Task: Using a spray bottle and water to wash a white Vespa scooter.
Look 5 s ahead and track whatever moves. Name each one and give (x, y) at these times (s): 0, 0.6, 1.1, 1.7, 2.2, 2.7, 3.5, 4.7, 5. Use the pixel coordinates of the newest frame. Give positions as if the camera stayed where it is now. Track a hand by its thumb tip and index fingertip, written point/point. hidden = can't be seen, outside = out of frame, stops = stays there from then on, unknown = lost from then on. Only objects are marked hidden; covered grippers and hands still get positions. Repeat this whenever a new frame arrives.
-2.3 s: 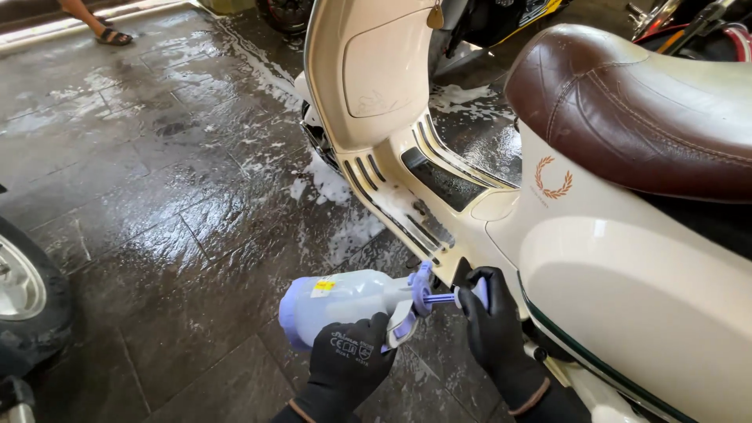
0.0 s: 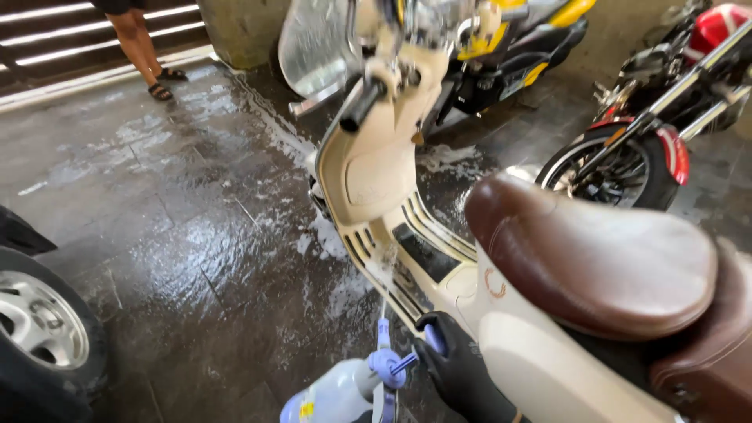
white and purple pump spray bottle: (343, 394) (228, 357) (209, 253) (208, 174) (169, 118) (213, 96) (247, 37) (244, 48) (237, 48)
right hand: (413, 344)/(417, 328) (324, 306)/(342, 279) (319, 217)/(334, 205) (279, 182)/(296, 164) (209, 126)/(233, 123) (243, 113)/(262, 117) (252, 40)/(259, 36) (238, 47)/(242, 46) (218, 42)/(224, 41)

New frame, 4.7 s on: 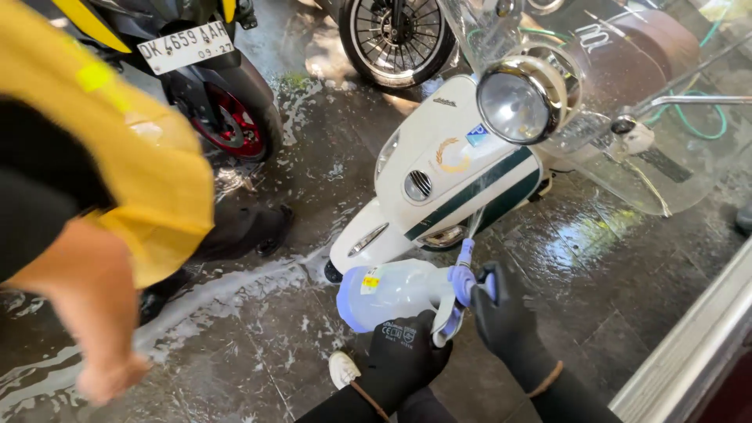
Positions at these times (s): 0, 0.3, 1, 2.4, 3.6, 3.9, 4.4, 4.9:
white and purple pump spray bottle: (402, 294) (404, 304) (376, 284) (346, 183) (277, 184) (290, 197) (386, 286) (578, 352)
left hand: (445, 337)/(434, 326) (443, 357)/(431, 347) (418, 330)/(404, 317) (383, 219)/(375, 217) (284, 230)/(282, 223) (301, 244)/(300, 235) (405, 324)/(398, 296) (589, 374)/(573, 357)
right hand: (479, 283)/(486, 275) (490, 309)/(498, 297) (464, 275)/(468, 262) (411, 180)/(417, 168) (328, 197)/(339, 187) (358, 216)/(369, 212) (444, 310)/(462, 299) (523, 381)/(519, 367)

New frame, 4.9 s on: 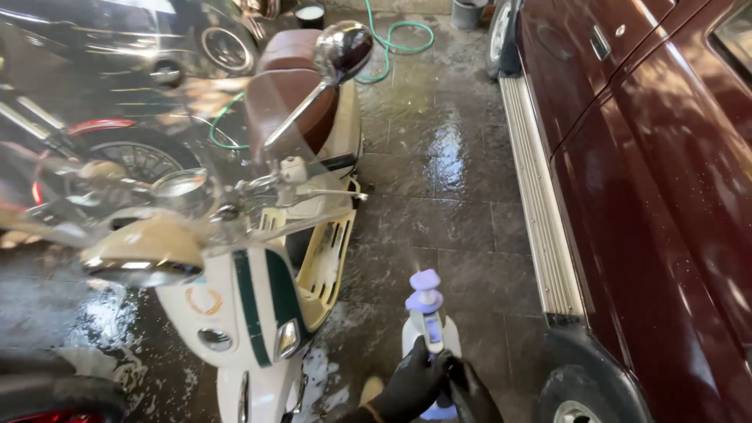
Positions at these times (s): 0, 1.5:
white and purple pump spray bottle: (430, 341) (476, 39)
left hand: (446, 354)/(434, 345) (460, 28)/(443, 8)
right hand: (455, 369)/(445, 360) (495, 35)/(492, 42)

